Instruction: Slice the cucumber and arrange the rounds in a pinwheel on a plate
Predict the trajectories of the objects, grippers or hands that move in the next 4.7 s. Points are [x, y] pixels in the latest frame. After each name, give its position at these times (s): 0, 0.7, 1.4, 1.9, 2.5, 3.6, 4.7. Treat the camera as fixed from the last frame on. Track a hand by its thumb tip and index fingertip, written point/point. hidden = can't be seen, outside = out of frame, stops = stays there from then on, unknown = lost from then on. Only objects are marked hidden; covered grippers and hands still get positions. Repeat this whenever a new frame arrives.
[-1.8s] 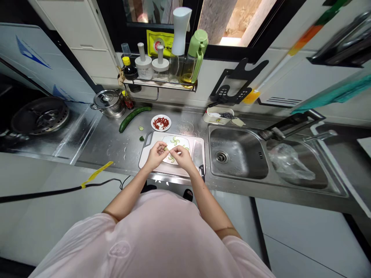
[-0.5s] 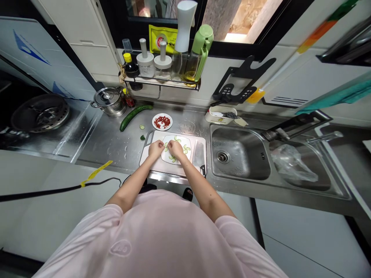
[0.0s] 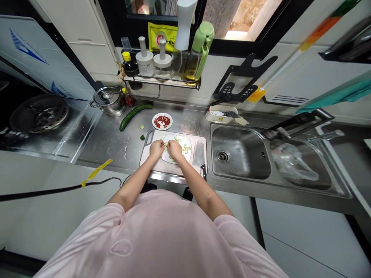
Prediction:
left hand: [163, 146]/[164, 145] [164, 146]/[164, 144] [165, 148]/[167, 147] [165, 148]/[168, 148] [164, 148]/[167, 146] [173, 159]/[173, 156] [173, 157]/[173, 156]
right hand: [169, 145]/[169, 145] [169, 145]/[169, 145] [170, 146]/[170, 146] [170, 146]/[169, 146] [183, 153]/[181, 153] [176, 160]/[176, 161] [177, 158]/[178, 158]

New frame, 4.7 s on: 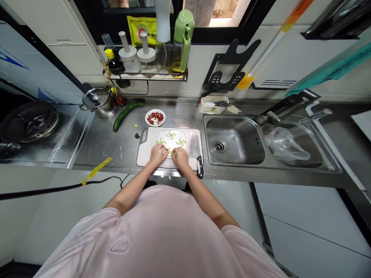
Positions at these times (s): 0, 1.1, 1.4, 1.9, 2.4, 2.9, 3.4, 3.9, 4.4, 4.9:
small red chili slice: hidden hidden hidden hidden hidden hidden hidden hidden [162, 122] [169, 127]
left hand: [168, 152]/[169, 151] [169, 153]/[170, 152] [169, 154]/[170, 153] [165, 154]/[170, 153] [160, 144]/[163, 141] [153, 124]/[154, 123] [156, 122]/[157, 122] [156, 119]/[156, 121] [162, 124]/[163, 125] [167, 128]/[168, 129]
right hand: [173, 153]/[174, 152] [173, 153]/[173, 152] [174, 152]/[173, 153] [177, 151]/[175, 150] [187, 152]/[184, 150] [189, 151]/[186, 149] [189, 149]/[186, 147] [188, 147]/[185, 146] [178, 132]/[176, 133] [172, 128]/[171, 128]

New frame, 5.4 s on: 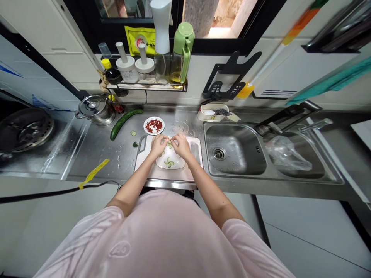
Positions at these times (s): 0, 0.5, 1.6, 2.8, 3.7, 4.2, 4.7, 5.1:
left hand: [167, 140]/[167, 139] [167, 142]/[166, 141] [169, 143]/[168, 142] [168, 142]/[168, 141] [157, 141]/[157, 140] [146, 131]/[147, 128] stops
right hand: [173, 141]/[171, 141] [172, 143]/[172, 144] [173, 143]/[173, 143] [174, 142]/[174, 142] [182, 160]/[180, 161] stops

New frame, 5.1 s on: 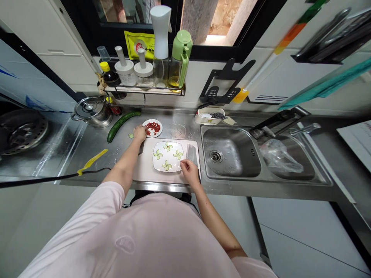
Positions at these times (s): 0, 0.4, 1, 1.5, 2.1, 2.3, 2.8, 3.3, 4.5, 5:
small red chili slice: hidden [145, 129] [162, 137] [173, 144] [173, 144] [172, 148] [176, 155] stops
left hand: [146, 131]/[148, 131] [146, 129]/[146, 128] [163, 139]/[161, 133] [173, 148]/[174, 141] [173, 150]/[174, 142] [170, 152]/[172, 148] [173, 158]/[177, 156] stops
right hand: [182, 164]/[181, 164] [180, 163]/[179, 163] [180, 151]/[179, 151] [177, 147]/[175, 146] [180, 148]/[179, 148] [182, 150]/[181, 151] stops

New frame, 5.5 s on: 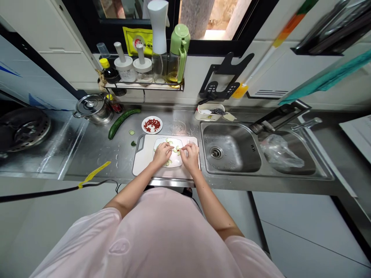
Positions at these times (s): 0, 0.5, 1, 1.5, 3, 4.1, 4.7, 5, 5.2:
small red chili slice: hidden hidden hidden hidden [146, 124] [169, 151] [168, 155] [167, 156] [162, 152]
left hand: [171, 150]/[174, 148] [153, 137]/[154, 134] [144, 129]/[145, 127] [147, 128]/[148, 128] [147, 122]/[148, 122] [169, 151]/[169, 152] [168, 156]/[169, 156] [167, 156]/[169, 157] [163, 154]/[164, 152]
right hand: [182, 150]/[181, 150] [184, 156]/[183, 156] [185, 157]/[184, 157] [186, 158]/[186, 158] [183, 156]/[182, 156] [172, 153]/[171, 154] [170, 157]/[170, 158] stops

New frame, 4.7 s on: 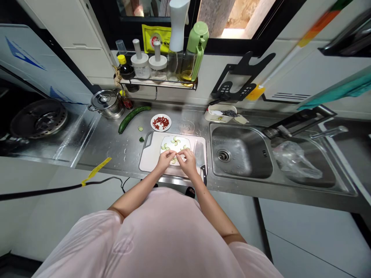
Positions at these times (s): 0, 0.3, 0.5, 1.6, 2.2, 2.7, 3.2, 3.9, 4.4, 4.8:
left hand: [176, 153]/[177, 153] [175, 154]/[176, 154] [171, 151]/[172, 149] [172, 157]/[172, 156] [173, 157]/[172, 156] [171, 156]/[171, 155] [167, 149]/[166, 148] [158, 126]/[158, 125] [159, 123]/[160, 122] [160, 123]/[161, 123]
right hand: [178, 155]/[178, 156] [177, 156]/[177, 157] [179, 154]/[178, 155] [175, 157]/[175, 159] [176, 157]/[175, 158] [177, 156]/[177, 156] [184, 154]/[183, 153] [187, 155]/[185, 156] [189, 155]/[187, 156] [190, 156]/[189, 157]

